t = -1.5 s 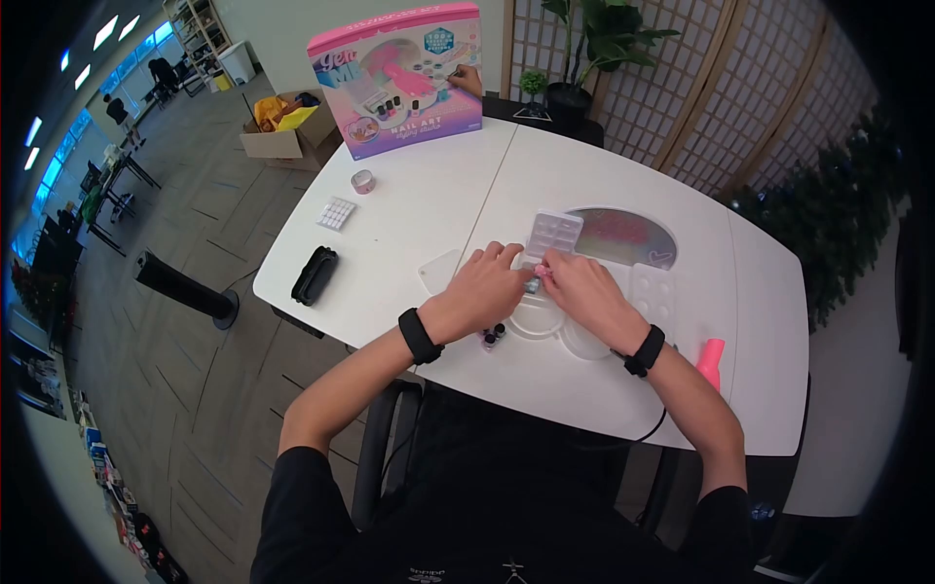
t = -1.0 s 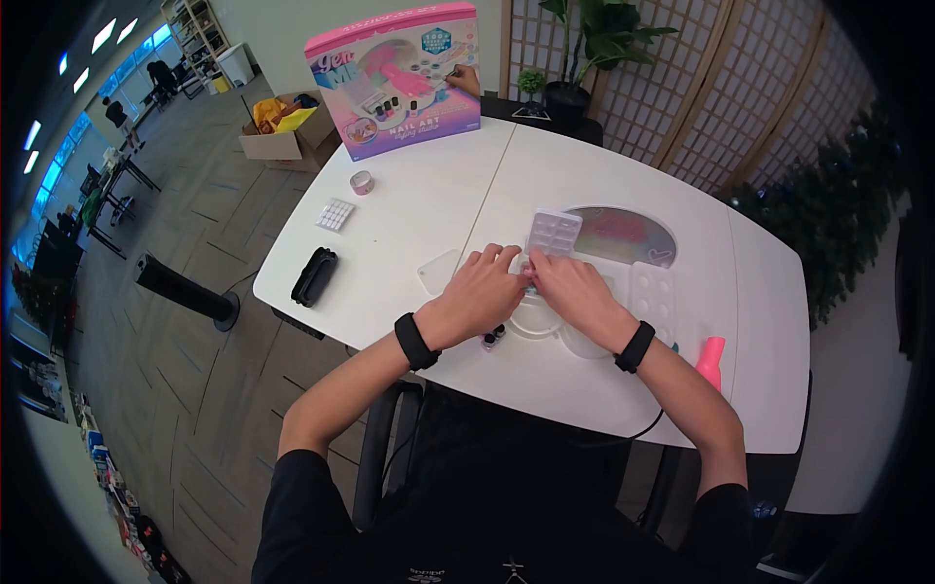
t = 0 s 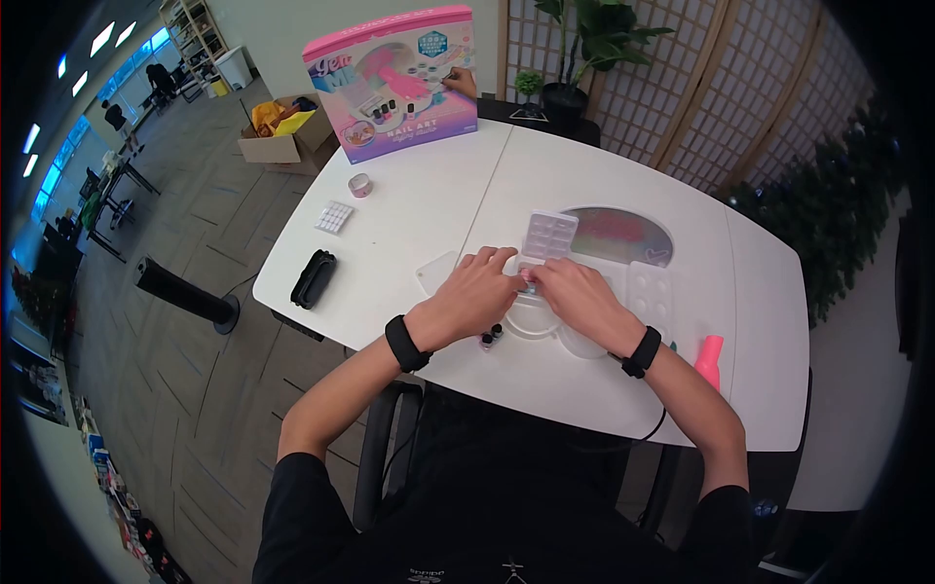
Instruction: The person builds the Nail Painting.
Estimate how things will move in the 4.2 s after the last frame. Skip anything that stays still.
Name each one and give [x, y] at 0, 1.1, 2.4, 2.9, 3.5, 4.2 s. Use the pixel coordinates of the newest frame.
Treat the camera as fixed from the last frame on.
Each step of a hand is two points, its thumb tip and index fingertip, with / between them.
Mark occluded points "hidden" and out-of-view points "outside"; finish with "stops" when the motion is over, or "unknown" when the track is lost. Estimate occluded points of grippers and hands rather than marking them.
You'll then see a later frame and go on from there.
white patterned tape roll: hidden hidden [477, 282] [565, 371] [568, 390] [578, 404]
left hand: [507, 296]/[521, 283] [496, 291]/[528, 276] [468, 300]/[470, 288] [557, 397]/[554, 381] [557, 412]/[566, 396] [569, 422]/[578, 402]
right hand: [543, 284]/[539, 279] [549, 293]/[535, 281] [604, 357]/[589, 345] [563, 397]/[568, 372] [566, 405]/[575, 401] [575, 417]/[587, 413]

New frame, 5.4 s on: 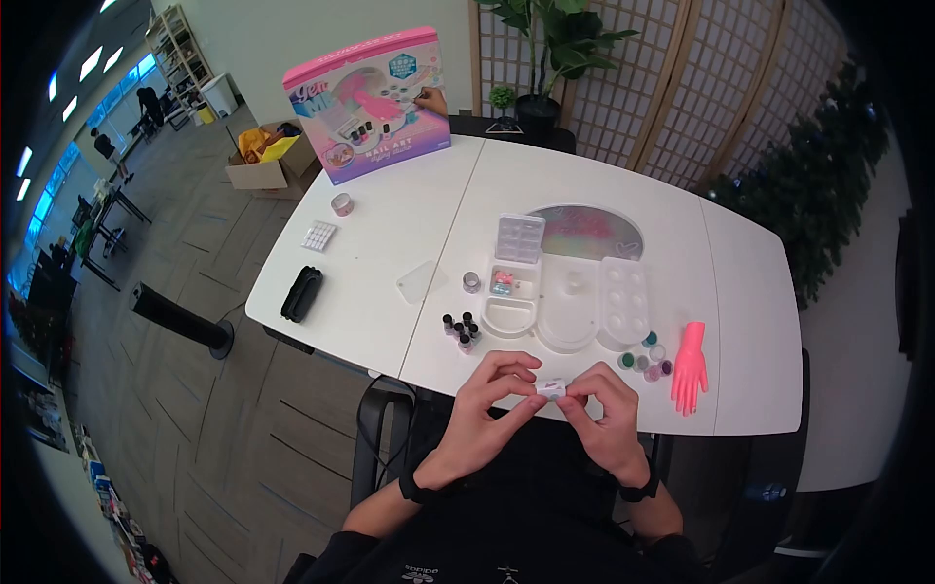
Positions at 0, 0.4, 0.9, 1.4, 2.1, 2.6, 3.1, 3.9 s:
white patterned tape roll: [551, 388] [549, 382] [548, 379] [548, 380] [538, 358] [534, 291] [519, 286] hidden
left hand: [540, 404]/[541, 396] [539, 401]/[539, 390] [538, 399]/[536, 390] [540, 394]/[536, 386] [537, 372]/[535, 377] [518, 361]/[522, 331] [533, 391]/[546, 363] [519, 388]/[543, 371]
right hand: [553, 399]/[564, 394] [554, 394]/[558, 387] [553, 395]/[554, 385] [553, 393]/[558, 392] [547, 384]/[551, 365] [537, 300]/[547, 284] [521, 289]/[526, 284] [528, 289]/[530, 289]

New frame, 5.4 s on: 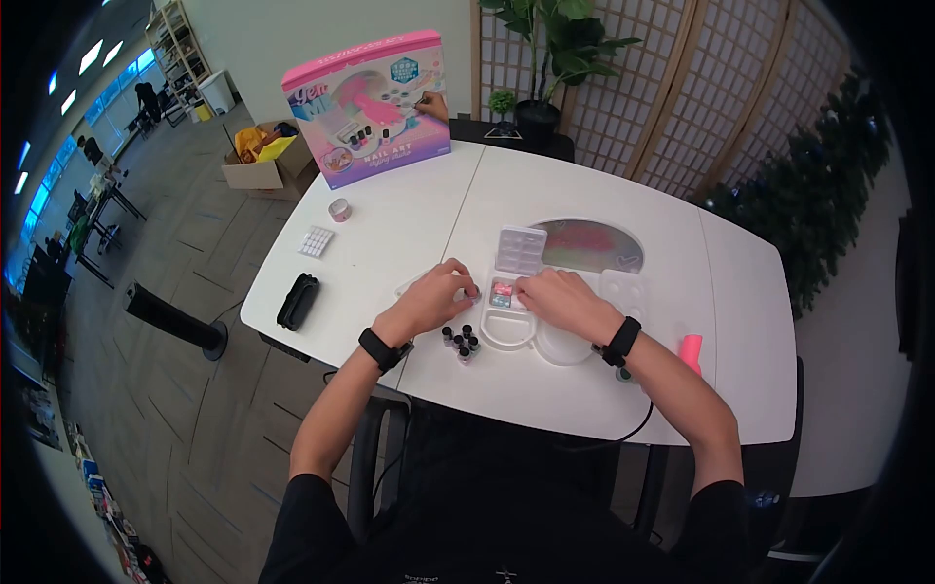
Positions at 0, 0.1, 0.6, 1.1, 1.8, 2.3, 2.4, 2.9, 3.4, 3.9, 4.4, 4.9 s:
purple patterned tape roll: [472, 292] [472, 292] [474, 280] [533, 375] [543, 398] [541, 399] [541, 401] [542, 398] [543, 399] [548, 404] [544, 391] [535, 346]
left hand: [470, 303]/[471, 297] [469, 302]/[470, 297] [466, 290]/[468, 284] [516, 394]/[521, 382] [539, 417]/[537, 405] [541, 419]/[531, 412] [542, 421]/[533, 410] [537, 417]/[541, 400] [537, 418]/[534, 410] [543, 425]/[536, 414] [539, 403]/[532, 406] [516, 370]/[520, 359]
right hand: [526, 296]/[526, 298] [526, 297]/[526, 300] [528, 288]/[531, 291] [547, 386]/[533, 371] [547, 405]/[545, 407] [552, 402]/[544, 400] [552, 401]/[545, 400] [543, 411]/[549, 410] [546, 410]/[548, 400] [556, 406]/[552, 406] [547, 413]/[557, 392] [543, 356]/[544, 336]

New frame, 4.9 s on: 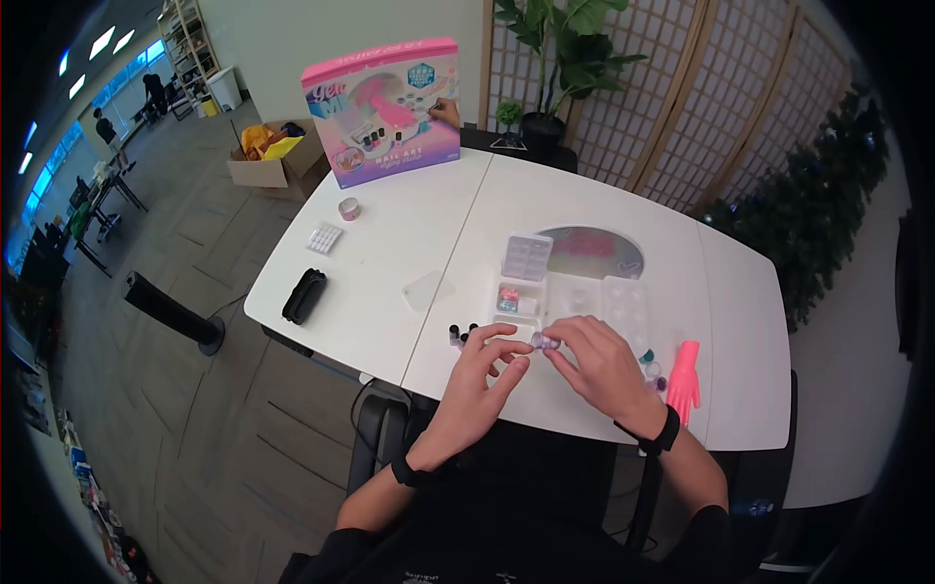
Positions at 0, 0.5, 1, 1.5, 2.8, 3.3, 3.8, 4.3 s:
purple patterned tape roll: [544, 342] [527, 295] [524, 295] [521, 294] hidden [527, 295] stops
clear plastic lid: [424, 291] [424, 291] [424, 291] [424, 291] [424, 290] [482, 281] [517, 293] [518, 293]
left hand: [524, 364]/[528, 355] [555, 387]/[549, 374] [551, 395]/[548, 383] [525, 393]/[527, 381] [429, 309]/[412, 248] [484, 301]/[488, 242] [499, 310]/[517, 269] [497, 309]/[514, 267]
right hand: [550, 352]/[552, 332] [527, 302]/[533, 290] [529, 303]/[534, 298] [526, 303]/[529, 294] [528, 305]/[530, 298] [543, 290]/[541, 278] [537, 317]/[544, 290] [539, 318]/[543, 286]

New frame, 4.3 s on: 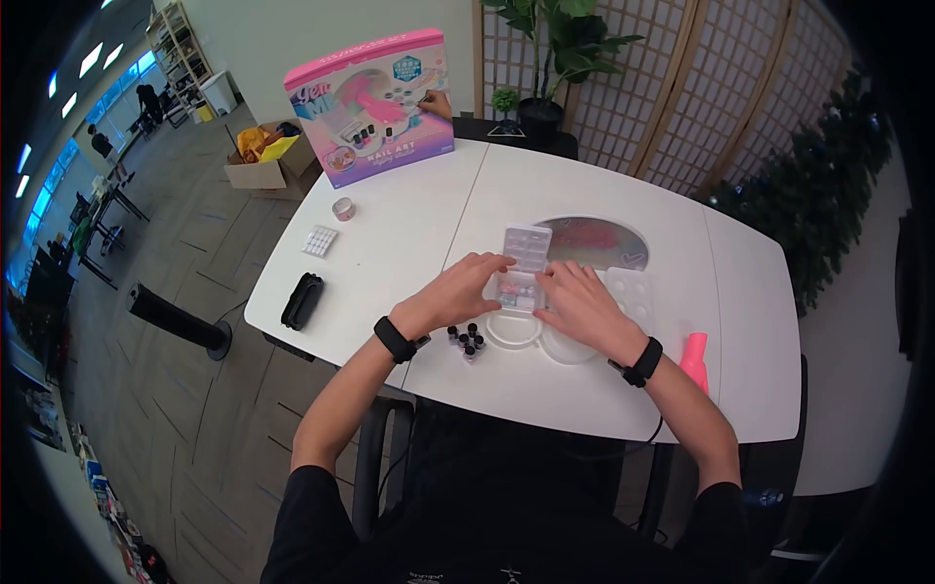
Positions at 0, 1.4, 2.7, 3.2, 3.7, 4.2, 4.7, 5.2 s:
purple nail polish bottle: [453, 336] [448, 318] [506, 319] stops
bright pink nail polish bottle: [463, 340] [463, 340] [466, 341] [462, 346] [476, 372] [523, 340] [522, 314] [520, 319]
light pink nail polish bottle: [469, 353] [469, 353] [469, 353] [474, 357] [520, 371] [558, 374] [518, 374] [514, 374]
left hand: [496, 307]/[512, 262] [446, 317]/[452, 306] [462, 345]/[465, 334] [461, 352]/[462, 338] [477, 363]/[470, 350] [526, 335]/[520, 321] [524, 321]/[524, 306] [475, 334]/[477, 313]
right hand: [540, 314]/[543, 281] [577, 349]/[574, 318] [494, 386]/[494, 368] [471, 364]/[480, 352] [530, 362]/[525, 350] [568, 366]/[563, 351] [521, 382]/[521, 369] [511, 384]/[514, 367]

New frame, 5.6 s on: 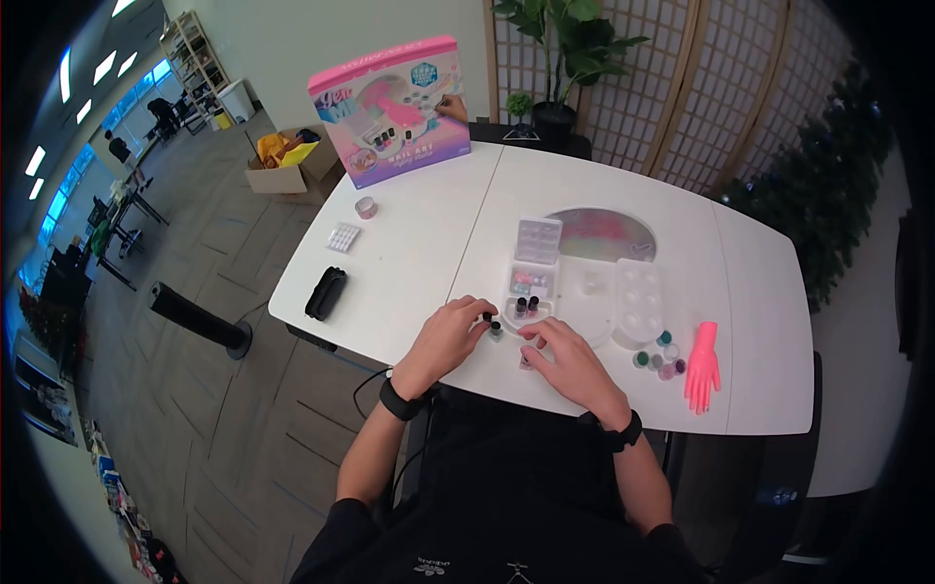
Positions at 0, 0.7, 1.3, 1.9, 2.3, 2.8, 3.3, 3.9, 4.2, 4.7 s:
white nail polish bottle: [486, 318] [488, 304] [547, 298] [543, 307] stops
teal nail polish bottle: [495, 330] [514, 328] [621, 356] [626, 363] stops
purple glitter jar: [679, 366] [679, 366] [679, 366] [679, 366] [679, 366] [680, 365] [680, 364] [687, 346] [660, 295] [635, 271]
left hand: [486, 325]/[492, 312] [483, 307]/[492, 291] [542, 305]/[553, 292] [539, 314]/[553, 290] [567, 361]/[586, 346] [611, 417]/[621, 410] [605, 418]/[610, 411] [602, 406]/[608, 403] stops
right hand: [523, 352]/[524, 333] [523, 321]/[528, 313] [627, 356]/[634, 348] [628, 365]/[636, 357] [627, 370]/[637, 361] [656, 373]/[661, 361] [682, 371]/[685, 360] [688, 353]/[695, 344] [663, 304]/[664, 294] [639, 277]/[640, 270]

